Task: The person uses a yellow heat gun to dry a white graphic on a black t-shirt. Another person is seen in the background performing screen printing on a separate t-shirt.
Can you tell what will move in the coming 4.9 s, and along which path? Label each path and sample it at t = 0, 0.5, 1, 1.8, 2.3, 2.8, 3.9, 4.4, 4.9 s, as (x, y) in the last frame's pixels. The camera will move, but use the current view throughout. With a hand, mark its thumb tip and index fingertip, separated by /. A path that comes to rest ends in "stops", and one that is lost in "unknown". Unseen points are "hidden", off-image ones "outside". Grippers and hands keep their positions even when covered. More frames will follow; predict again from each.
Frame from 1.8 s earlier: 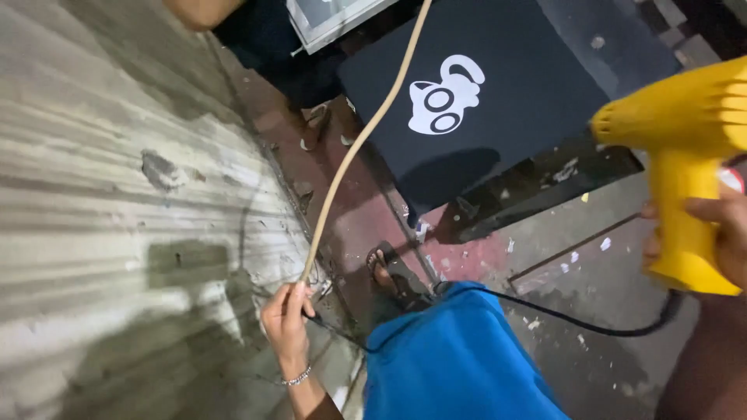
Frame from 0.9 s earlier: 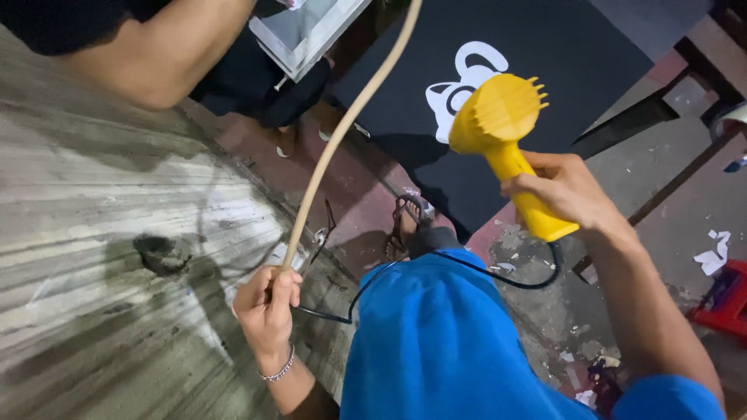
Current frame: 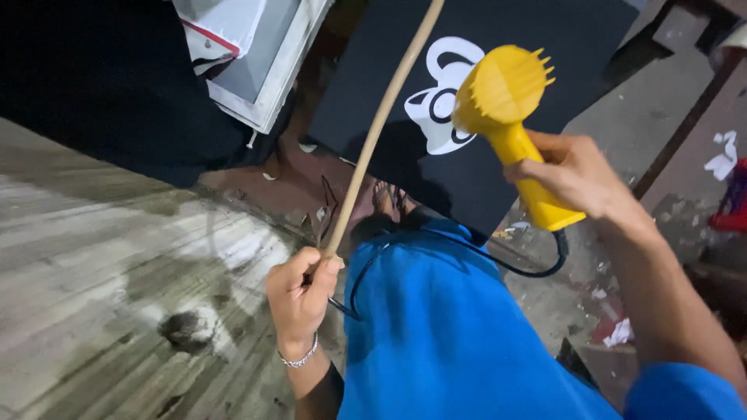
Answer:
yellow heat gun: (508, 117) (522, 127) (490, 109) (539, 94) (544, 77) (494, 62) (516, 30) (504, 33) (475, 94)
beige power cable: (378, 123) (353, 94) (355, 91) (345, 77) (349, 73) (350, 77) (345, 79) (346, 82) (344, 88)
left hand: (334, 258)/(333, 272) (308, 225)/(307, 244) (305, 221)/(302, 240) (298, 212)/(302, 230) (307, 205)/(309, 225) (308, 210)/(313, 226) (303, 211)/(307, 226) (300, 213)/(301, 233) (301, 213)/(306, 227)
right hand: (514, 167)/(505, 144) (520, 181)/(515, 164) (486, 163)/(478, 149) (535, 142)/(523, 136) (533, 128)/(523, 133) (494, 113)/(485, 106) (511, 69)/(506, 69) (503, 71)/(496, 61) (480, 143)/(472, 126)

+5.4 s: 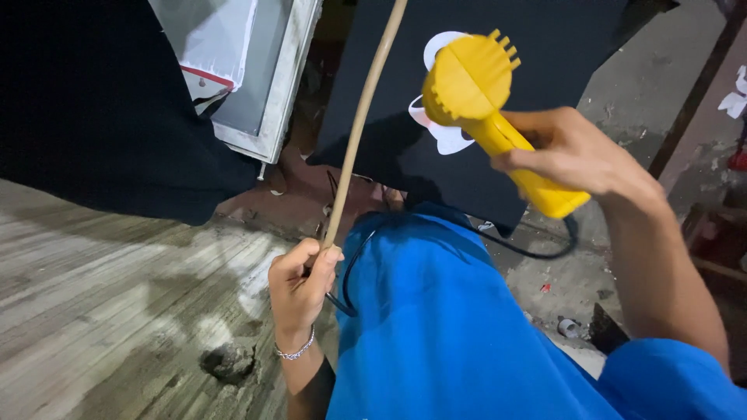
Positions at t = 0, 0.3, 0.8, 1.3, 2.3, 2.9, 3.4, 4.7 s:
yellow heat gun: (482, 107) (489, 124) (506, 157) (518, 156) (548, 86) (553, 84) (521, 65) (503, 61)
beige power cable: (357, 123) (360, 122) (366, 120) (369, 118) (371, 113) (365, 111) (374, 110) (367, 115)
left hand: (334, 252)/(339, 269) (340, 249)/(345, 263) (345, 246)/(345, 260) (347, 240)/(347, 257) (350, 242)/(351, 258) (347, 240)/(349, 257) (352, 235)/(356, 249) (347, 243)/(351, 259)
right hand: (499, 157)/(483, 132) (504, 175)/(488, 144) (525, 202)/(508, 176) (537, 203)/(518, 168) (546, 140)/(535, 124) (554, 139)/(544, 136) (523, 108)/(511, 89) (510, 108)/(497, 88)

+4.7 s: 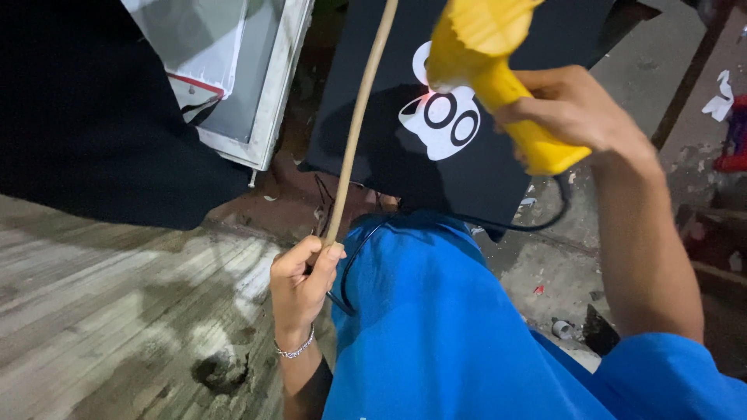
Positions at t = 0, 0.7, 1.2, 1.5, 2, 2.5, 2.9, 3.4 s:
yellow heat gun: (490, 68) (540, 62) (516, 118) (488, 161) (472, 105) (530, 69) (517, 48) (534, 125)
beige power cable: (356, 121) (363, 114) (366, 111) (366, 110) (374, 116) (370, 113) (375, 111) (384, 115)
left hand: (338, 249)/(342, 266) (341, 238)/(341, 257) (344, 235)/(340, 253) (345, 232)/(345, 248) (350, 238)/(349, 253) (346, 237)/(346, 254) (349, 240)/(351, 255) (365, 240)/(366, 253)
right hand: (498, 114)/(485, 93) (546, 101)/(535, 86) (531, 171)/(518, 143) (518, 204)/(492, 183) (489, 156)/(472, 127) (534, 117)/(519, 109) (517, 79)/(506, 81) (555, 177)/(534, 151)

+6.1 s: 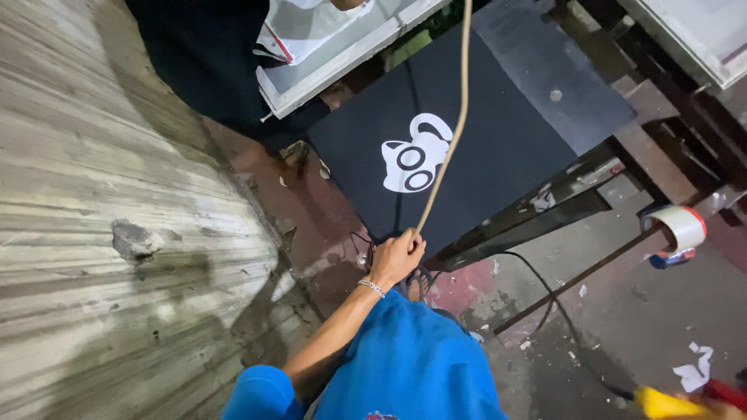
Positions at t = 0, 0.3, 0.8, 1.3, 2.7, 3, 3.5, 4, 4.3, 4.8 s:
yellow heat gun: (665, 406) (651, 341) (606, 308) (599, 298) (597, 301) (599, 301) stops
beige power cable: (462, 119) (496, 127) (499, 138) (485, 132) (470, 94) (476, 93) (473, 95) (470, 96) (474, 91) (471, 82)
left hand: (423, 248)/(415, 240) (427, 261)/(410, 263) (424, 261)/(411, 265) (420, 261)/(413, 262) (423, 256)/(393, 261) stops
right hand: (679, 372)/(693, 395) (608, 334)/(630, 345) (574, 302)/(589, 310) (565, 291)/(589, 310) (559, 288)/(585, 311) (560, 288)/(588, 312) (560, 287)/(589, 310) (562, 288)/(590, 311) (561, 287)/(588, 310) (564, 283)/(600, 316)

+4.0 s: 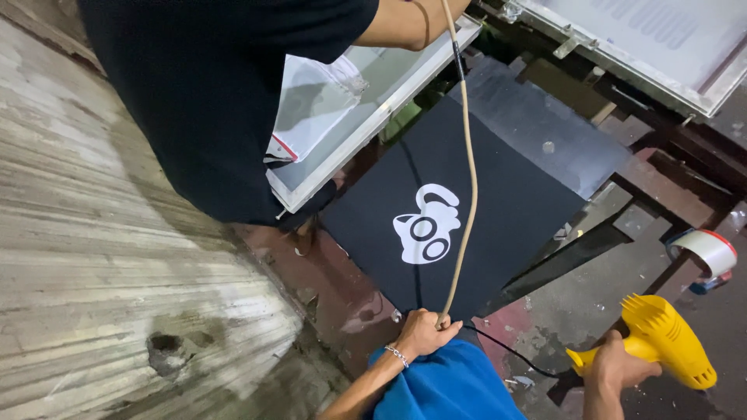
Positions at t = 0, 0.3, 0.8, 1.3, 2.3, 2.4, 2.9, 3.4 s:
beige power cable: (472, 163) (474, 159) (469, 150) (485, 142) (484, 141) (478, 139) stops
right hand: (611, 335)/(649, 357) (609, 333)/(646, 355) (612, 330)/(661, 362) (613, 330)/(664, 371) (614, 329)/(651, 359) stops

